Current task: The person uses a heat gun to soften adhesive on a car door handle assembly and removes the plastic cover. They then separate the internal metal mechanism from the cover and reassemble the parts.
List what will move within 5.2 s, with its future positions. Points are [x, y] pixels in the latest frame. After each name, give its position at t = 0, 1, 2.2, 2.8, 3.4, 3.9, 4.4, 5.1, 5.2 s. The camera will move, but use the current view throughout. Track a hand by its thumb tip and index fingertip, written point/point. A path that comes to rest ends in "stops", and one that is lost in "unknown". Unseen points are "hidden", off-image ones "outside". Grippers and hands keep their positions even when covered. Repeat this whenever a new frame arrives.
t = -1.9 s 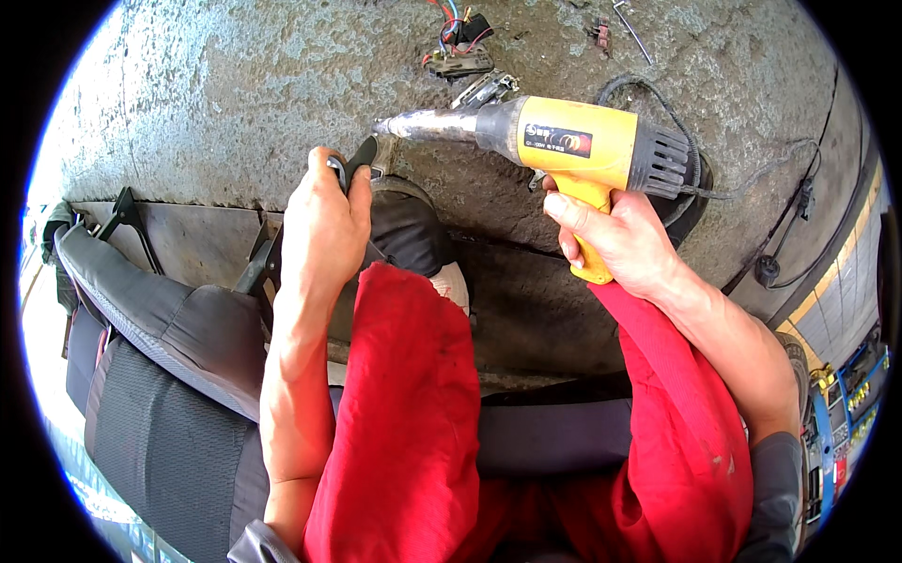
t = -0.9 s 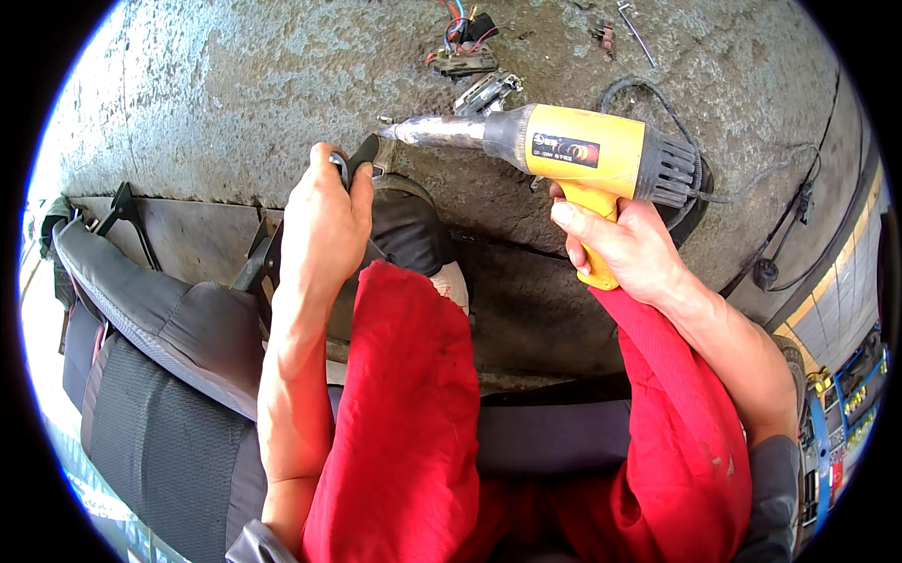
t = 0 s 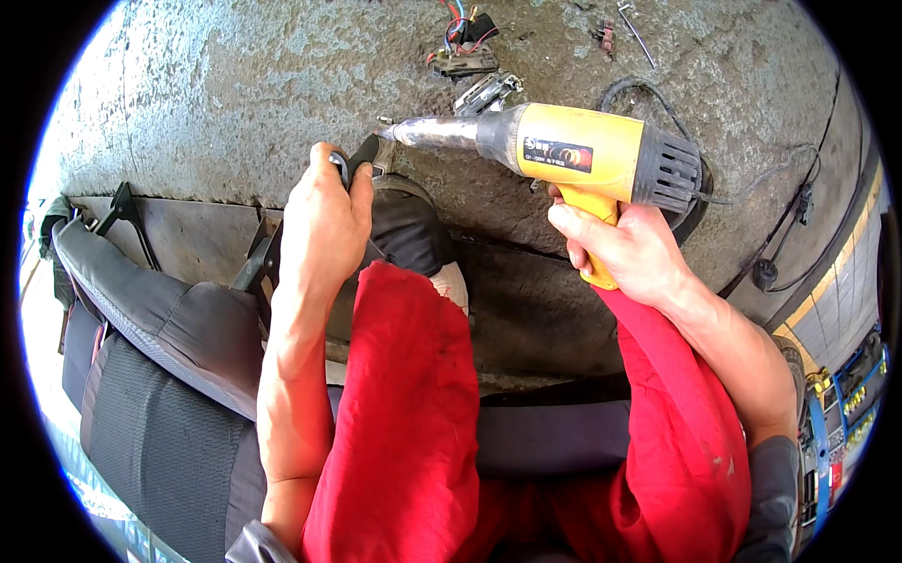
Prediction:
yellow heat gun: [568, 146] [569, 136] [599, 132] [750, 114] [741, 108] [723, 107] [715, 111] [706, 109] [705, 109]
right hand: [552, 212]/[550, 210] [556, 200]/[554, 196] [584, 196]/[578, 187] [754, 143]/[704, 120] [736, 143]/[690, 125] [715, 147]/[668, 137] [706, 153]/[658, 142] [698, 156]/[652, 146] [697, 157]/[651, 147]

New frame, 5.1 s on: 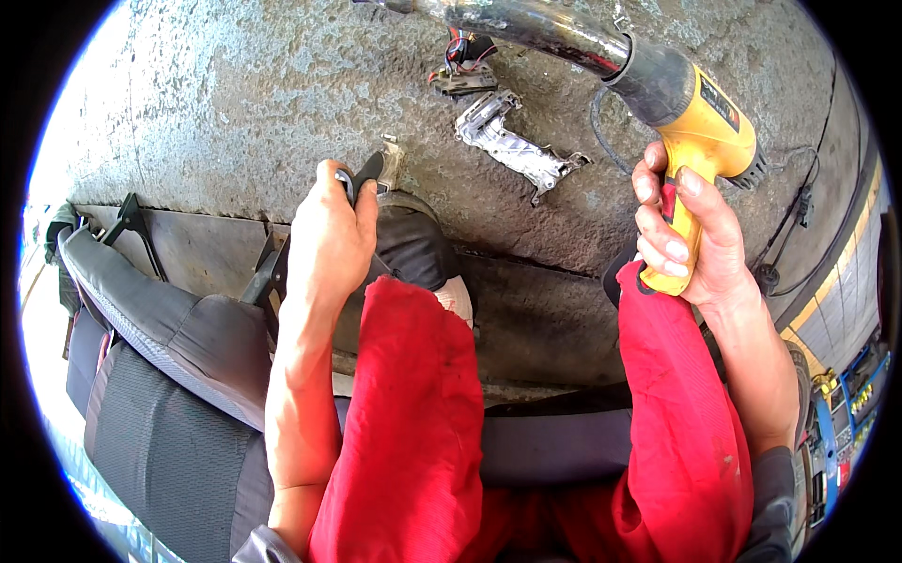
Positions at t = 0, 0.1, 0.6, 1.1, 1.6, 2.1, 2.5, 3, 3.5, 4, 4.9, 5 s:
yellow heat gun: [699, 121] [698, 121] [691, 122] [676, 130] [590, 168] [557, 180] [541, 183] [550, 178] [548, 178] [554, 174] [592, 153] [664, 129]
right hand: [692, 168]/[647, 160] [691, 170]/[646, 161] [682, 175]/[639, 164] [654, 188]/[625, 178] [577, 236]/[577, 227] [553, 248]/[552, 234] [545, 253]/[539, 213] [552, 244]/[542, 204] [552, 246]/[543, 206] [555, 242]/[547, 204] [567, 228]/[567, 212] [608, 204]/[605, 177]

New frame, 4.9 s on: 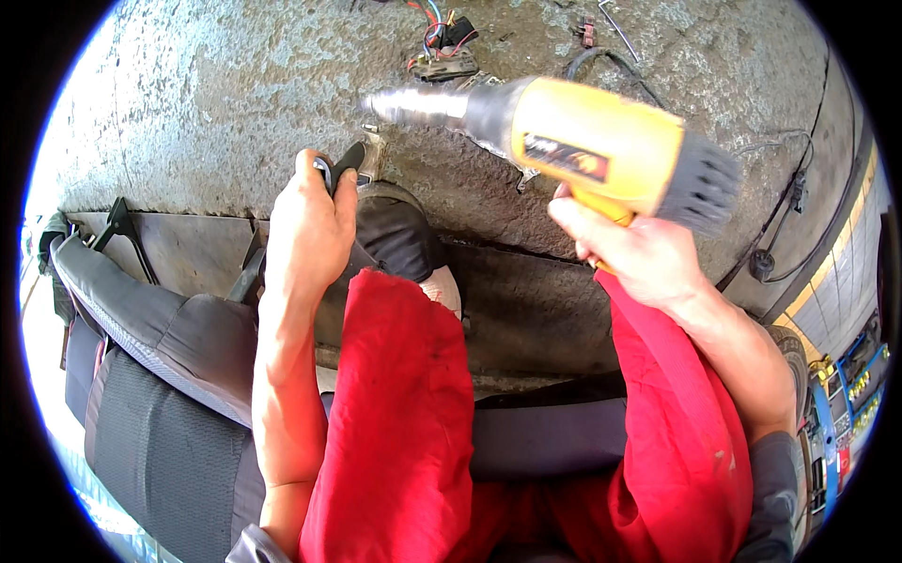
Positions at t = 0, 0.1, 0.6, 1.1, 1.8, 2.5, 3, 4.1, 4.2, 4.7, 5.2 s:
yellow heat gun: [578, 135] [652, 108] [746, 113] [717, 130] [612, 157] [525, 191] [526, 188] [677, 136] [684, 137] [676, 135] [671, 136]
right hand: [553, 212]/[554, 197] [596, 186]/[591, 159] [678, 155]/[669, 127] [644, 185]/[636, 156] [584, 224]/[583, 193] [556, 250]/[528, 217] [557, 249]/[530, 215] [610, 204]/[604, 180] [613, 203]/[607, 177] [612, 202]/[606, 173] unknown

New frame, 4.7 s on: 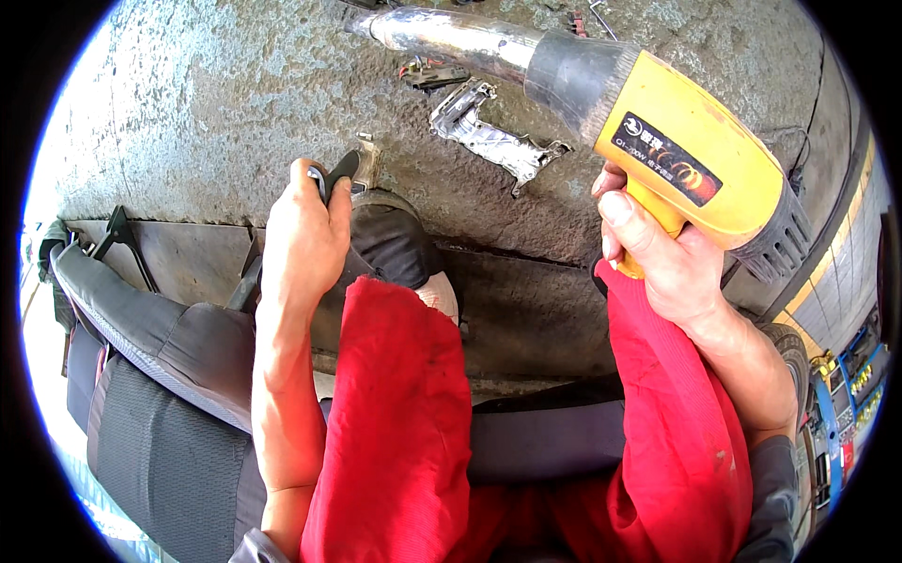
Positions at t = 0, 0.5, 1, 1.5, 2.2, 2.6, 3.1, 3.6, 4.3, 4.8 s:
yellow heat gun: [668, 138] [663, 138] [658, 139] [573, 172] [510, 208] [631, 190] [659, 185] [799, 185] [832, 182] [835, 164]
beige and black plastic tool housing half: [361, 169] [361, 169] [360, 169] [361, 170] [359, 169] [356, 183] [338, 175] [313, 216] [588, 322] [721, 258]
left hand: [340, 181]/[318, 179] [340, 181]/[317, 178] [339, 181]/[318, 179] [342, 184]/[321, 182] [341, 182]/[319, 181] [341, 225]/[311, 184] [290, 232]/[311, 190] [247, 287]/[252, 286] [459, 331]/[493, 395] [558, 192]/[588, 78]

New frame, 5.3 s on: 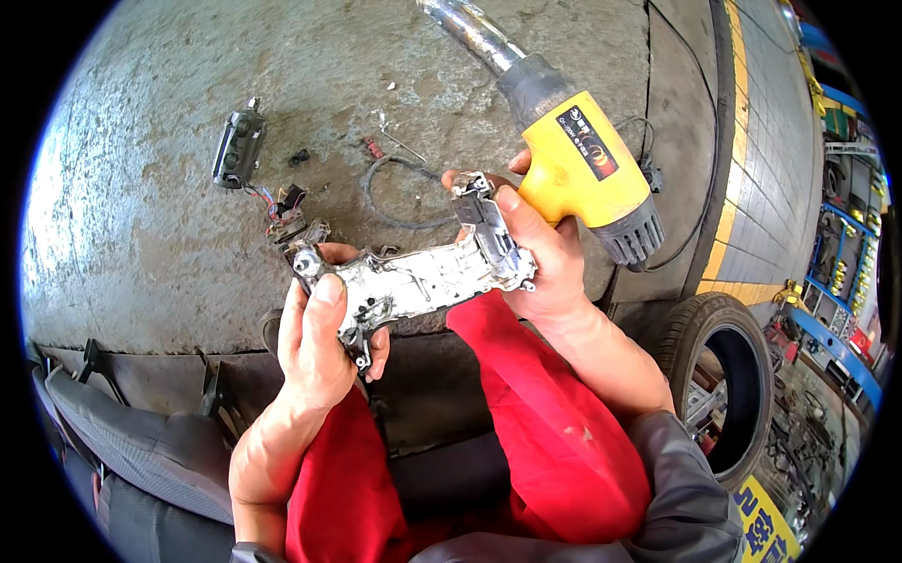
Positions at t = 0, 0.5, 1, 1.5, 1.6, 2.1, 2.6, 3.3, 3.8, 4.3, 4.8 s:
yellow heat gun: [572, 152] [703, 155] [612, 172] [584, 200] [586, 201] [563, 192] [444, 249] [372, 272] [362, 272] [335, 278] [306, 270]
beige and black plastic tool housing half: [419, 280] [320, 305] [411, 287] [426, 314] [426, 314] [354, 304] [245, 323] [267, 318] stops
left hand: [310, 274]/[346, 250] [255, 359]/[235, 303] [380, 345]/[404, 324] [414, 371]/[428, 368] [417, 375]/[429, 374] [351, 365]/[352, 348] [252, 349]/[243, 327] [281, 346]/[264, 328] [275, 339]/[266, 323] stops
right hand: [504, 198]/[512, 162] [658, 158]/[649, 136] [541, 233]/[547, 171] [478, 277]/[494, 200] [477, 279]/[495, 201] [496, 259]/[498, 201] [425, 315]/[409, 284] [375, 321]/[372, 295] [367, 318]/[363, 291] [344, 319]/[352, 299] [323, 310]/[332, 294]

